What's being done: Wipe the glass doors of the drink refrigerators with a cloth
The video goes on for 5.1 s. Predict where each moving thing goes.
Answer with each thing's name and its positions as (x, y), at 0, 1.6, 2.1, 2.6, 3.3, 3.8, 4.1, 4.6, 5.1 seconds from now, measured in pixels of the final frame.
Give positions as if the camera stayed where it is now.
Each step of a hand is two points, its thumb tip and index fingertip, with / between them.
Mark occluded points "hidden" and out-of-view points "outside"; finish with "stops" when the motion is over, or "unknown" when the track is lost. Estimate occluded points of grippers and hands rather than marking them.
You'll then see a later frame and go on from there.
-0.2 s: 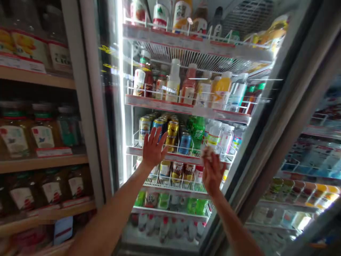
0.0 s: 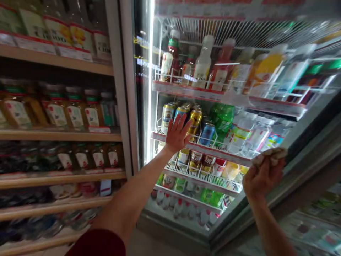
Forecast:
crumpled off-white cloth: (270, 156) (252, 135) (258, 128) (264, 120) (235, 133) (260, 128) (238, 124) (242, 124) (231, 115)
left hand: (189, 134)/(190, 120) (188, 135)/(190, 121) (186, 136)/(189, 122) (185, 135)/(188, 121) (187, 133)/(190, 121) (186, 134)/(190, 121) (187, 134)/(190, 121) (187, 135)/(189, 123) (190, 116)/(191, 99)
right hand: (249, 163)/(261, 153) (239, 146)/(247, 136) unknown

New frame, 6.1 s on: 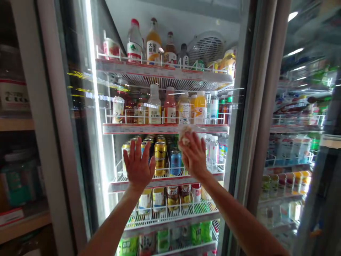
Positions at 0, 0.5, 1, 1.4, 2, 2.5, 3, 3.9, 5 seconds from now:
crumpled off-white cloth: (186, 135) (190, 130) (192, 123) (227, 113) (194, 110) (186, 108) (191, 105) (208, 76) (175, 107)
left hand: (154, 157)/(149, 143) (154, 157)/(149, 143) (154, 157)/(149, 143) (153, 156)/(149, 142) (151, 121)/(143, 102) unknown
right hand: (185, 151)/(180, 142) (189, 144)/(184, 135) (190, 137)/(185, 127) (216, 126)/(217, 115) (196, 123)/(190, 112) (189, 123)/(181, 114) (196, 119)/(188, 110) (204, 91)/(199, 79) (180, 121)/(171, 112)

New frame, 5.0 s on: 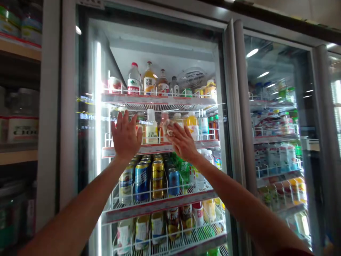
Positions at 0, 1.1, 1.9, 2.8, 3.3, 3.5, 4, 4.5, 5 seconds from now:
crumpled off-white cloth: (170, 129) (181, 130) (185, 123) (174, 116) (170, 111) (186, 117) (171, 116) (171, 119) (172, 121)
left hand: (142, 129)/(137, 116) (143, 135)/(138, 120) (141, 136)/(139, 121) (180, 125)/(178, 112) (174, 114)/(173, 101) (187, 126)/(190, 115) (171, 125)/(175, 114) (178, 141)/(184, 131) (172, 132)/(177, 121)
right hand: (176, 141)/(167, 134) (185, 144)/(177, 136) (184, 133)/(186, 118) (203, 129)/(205, 117) (202, 120)/(205, 109) (201, 117)/(204, 105) (203, 118)/(204, 107) stops

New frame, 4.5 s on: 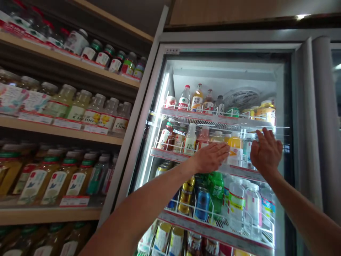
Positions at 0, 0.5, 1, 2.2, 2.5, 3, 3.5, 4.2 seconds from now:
crumpled off-white cloth: (215, 136) (215, 139) (221, 147) (173, 127) (196, 151) (195, 155) (186, 161) (177, 145)
left hand: (219, 159)/(227, 151) (214, 149)/(220, 140) (214, 158)/(223, 151) (179, 132)/(178, 121) (194, 160)/(203, 150) (191, 167)/(202, 158) (185, 170)/(193, 161) (179, 154)/(179, 139)
right hand: (254, 142)/(256, 131) (255, 142)/(256, 131) (255, 143)/(256, 132) (253, 147)/(256, 135) stops

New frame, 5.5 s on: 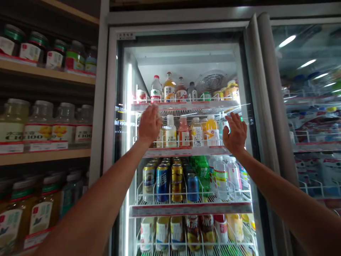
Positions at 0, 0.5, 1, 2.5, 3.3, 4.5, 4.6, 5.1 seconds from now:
crumpled off-white cloth: (157, 114) (156, 115) (171, 119) (162, 145) (164, 141) (185, 133) (189, 135) (221, 131)
left hand: (162, 119)/(160, 108) (161, 120)/(160, 108) (174, 125)/(175, 114) (164, 156)/(169, 143) (169, 154)/(171, 140) (191, 144)/(194, 128) (192, 142)/(193, 124) (163, 142)/(159, 127)
right hand: (226, 127)/(225, 116) (225, 127)/(225, 116) (226, 127)/(225, 117) (226, 128)/(225, 117) (227, 128)/(225, 118) (214, 130)/(211, 119) (198, 136)/(191, 124) (214, 140)/(210, 130)

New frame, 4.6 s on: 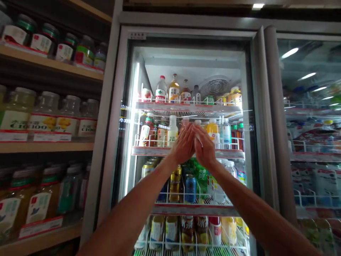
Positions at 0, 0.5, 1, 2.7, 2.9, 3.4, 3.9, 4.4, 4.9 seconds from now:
crumpled off-white cloth: (192, 137) (222, 135) (203, 142) (233, 166) (188, 171) (196, 172) (219, 171) (229, 176) (245, 178)
left hand: (194, 144)/(197, 126) (166, 142)/(163, 127) (166, 149)/(161, 134) (166, 163)/(161, 149) (165, 164)/(161, 149) (166, 164)/(161, 149) (166, 164)/(162, 149) (166, 165)/(162, 150) (160, 190)/(159, 176)
right hand: (201, 139)/(195, 127) (215, 143)/(213, 133) (199, 154)/(196, 141) (220, 173)/(226, 160) (194, 184)/(189, 173) (200, 186)/(195, 177) (214, 183)/(212, 172) (220, 188)/(219, 176) (228, 187)/(231, 175)

